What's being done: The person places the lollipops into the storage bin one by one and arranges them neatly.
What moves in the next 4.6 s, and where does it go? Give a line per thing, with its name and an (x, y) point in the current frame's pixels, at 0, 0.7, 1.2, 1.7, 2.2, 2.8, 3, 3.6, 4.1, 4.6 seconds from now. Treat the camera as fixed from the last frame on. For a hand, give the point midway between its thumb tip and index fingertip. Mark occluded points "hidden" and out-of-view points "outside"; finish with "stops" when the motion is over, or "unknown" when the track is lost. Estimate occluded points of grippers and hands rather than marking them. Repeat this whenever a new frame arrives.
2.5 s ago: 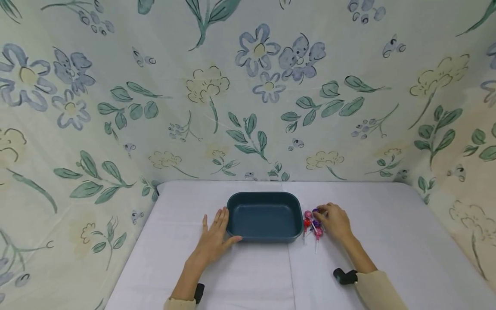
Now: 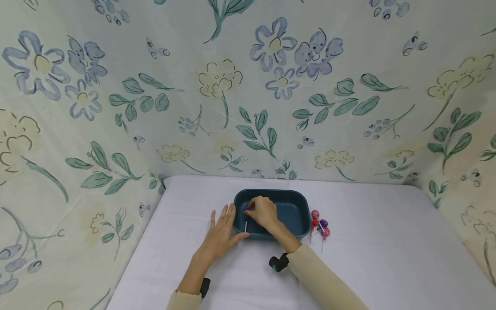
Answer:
light pink lollipop: (315, 214) (315, 214) (315, 214) (315, 214) (315, 214) (315, 214) (315, 214) (317, 214) (324, 201) (299, 195)
right hand: (249, 211) (247, 213) (247, 212) (269, 198) (328, 197) (320, 212) (319, 212) (320, 212) (327, 199) (303, 192)

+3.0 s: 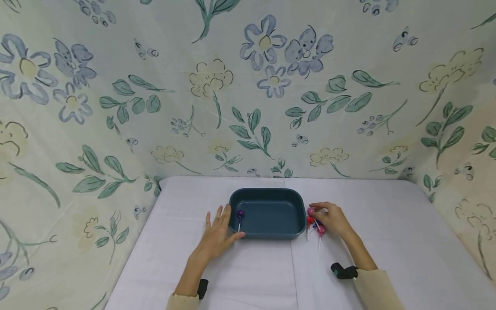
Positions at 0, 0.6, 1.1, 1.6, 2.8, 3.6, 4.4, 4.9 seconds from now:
light pink lollipop: (311, 212) (313, 211) (318, 198) (294, 193) (249, 213) (247, 215) (251, 216) (251, 216)
right hand: (314, 210) (316, 209) (322, 196) (297, 190) (252, 212) (250, 215) (259, 205) (316, 200)

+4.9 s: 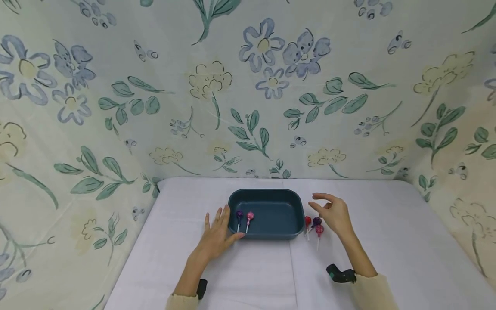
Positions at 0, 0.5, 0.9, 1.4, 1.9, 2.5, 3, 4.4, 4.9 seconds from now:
red lollipop: (308, 221) (308, 221) (308, 220) (308, 219) (311, 214) (310, 198) (294, 197) (258, 217) (257, 215)
right hand: (315, 200) (314, 217) (312, 219) (312, 220) (316, 214) (315, 198) (297, 196) (261, 216) (265, 213)

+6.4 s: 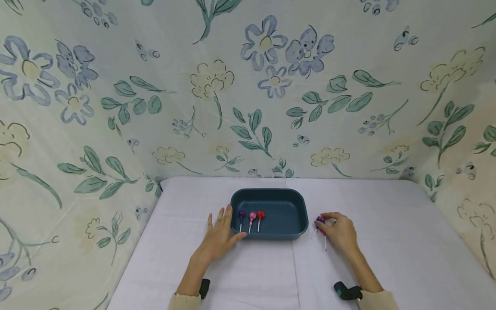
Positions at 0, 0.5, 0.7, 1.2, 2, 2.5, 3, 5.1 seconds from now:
purple lollipop: (320, 220) (319, 218) (319, 212) (306, 200) (270, 210) (269, 214) stops
right hand: (325, 221) (323, 218) (323, 213) (310, 200) (272, 210) (271, 214) (273, 210) (326, 227)

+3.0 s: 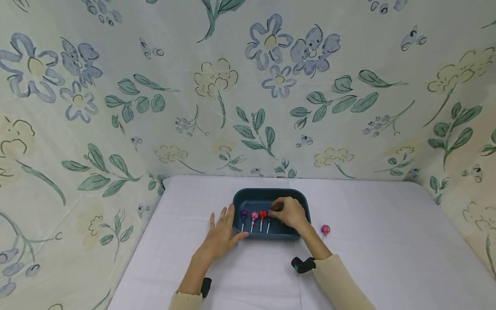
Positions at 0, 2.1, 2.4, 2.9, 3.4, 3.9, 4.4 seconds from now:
dark pink lollipop: (325, 230) (324, 230) (325, 215) (287, 206) (281, 214) stops
right hand: (275, 211) (329, 228) (329, 213) (291, 205) (283, 213) (281, 215) unknown

